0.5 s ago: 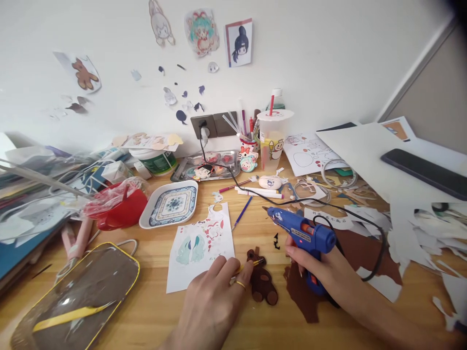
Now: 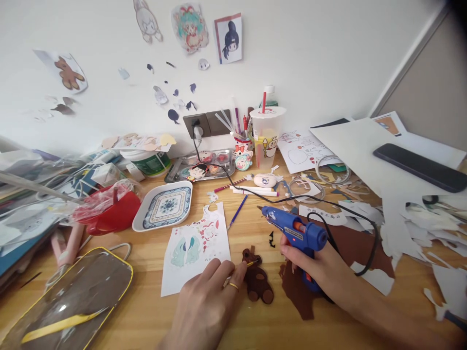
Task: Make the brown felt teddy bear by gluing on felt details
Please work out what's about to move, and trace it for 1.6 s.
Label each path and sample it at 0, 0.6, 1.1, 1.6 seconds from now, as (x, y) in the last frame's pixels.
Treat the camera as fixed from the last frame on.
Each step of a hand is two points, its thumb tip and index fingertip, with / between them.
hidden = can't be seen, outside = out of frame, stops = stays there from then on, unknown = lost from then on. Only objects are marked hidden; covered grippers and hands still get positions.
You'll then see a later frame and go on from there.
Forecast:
yellow tweezers: (249, 264) (247, 263) (245, 263) (236, 270)
left hand: (237, 283)/(245, 265) (238, 277)/(244, 262) (231, 273)/(243, 261) (223, 274)/(236, 268)

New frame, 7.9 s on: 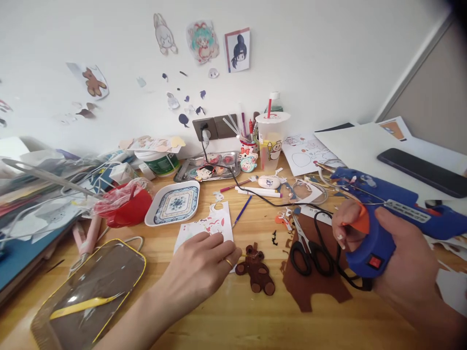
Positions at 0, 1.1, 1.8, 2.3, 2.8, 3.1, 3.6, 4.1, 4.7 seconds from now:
blue hot glue gun: (387, 209) (375, 209) (370, 209) (366, 208) (356, 213) (354, 214) (351, 215) stops
right hand: (373, 208)/(357, 223) (361, 209)/(349, 222) (359, 211)/(346, 224) (354, 210)/(339, 220) (339, 212)/(324, 221) (334, 214)/(324, 225) (333, 216)/(322, 227) stops

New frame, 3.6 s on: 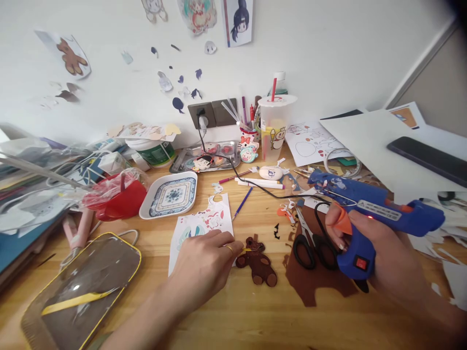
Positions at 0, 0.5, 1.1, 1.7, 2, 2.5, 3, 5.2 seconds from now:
yellow tweezers: (244, 251) (244, 248) (242, 249) (241, 248) (243, 251) (242, 251) (236, 258) (248, 299)
brown felt teddy bear: (257, 261) (257, 261) (257, 261) (257, 261) (257, 261) (256, 257) (256, 271) (250, 253)
left hand: (236, 249)/(243, 249) (234, 248)/(243, 246) (233, 248)/(243, 246) (230, 249)/(242, 246) (232, 250)/(243, 249) (232, 249)/(242, 248) (231, 249)/(233, 258) (232, 298)/(243, 282)

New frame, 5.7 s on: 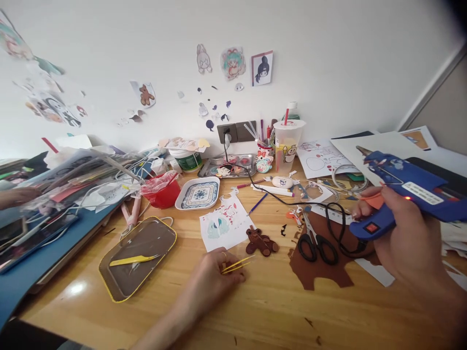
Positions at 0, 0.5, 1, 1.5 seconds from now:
blue hot glue gun: (405, 193) (382, 198) (377, 200) (376, 199)
yellow tweezers: (236, 265) (230, 264) (228, 278) (228, 279)
left hand: (245, 275)/(242, 271) (240, 277)/(235, 269) (218, 285)/(230, 275) (215, 290)/(228, 278)
right hand: (378, 190)/(372, 195) (359, 194)/(353, 202) (351, 197)/(348, 203) (352, 197)/(346, 204)

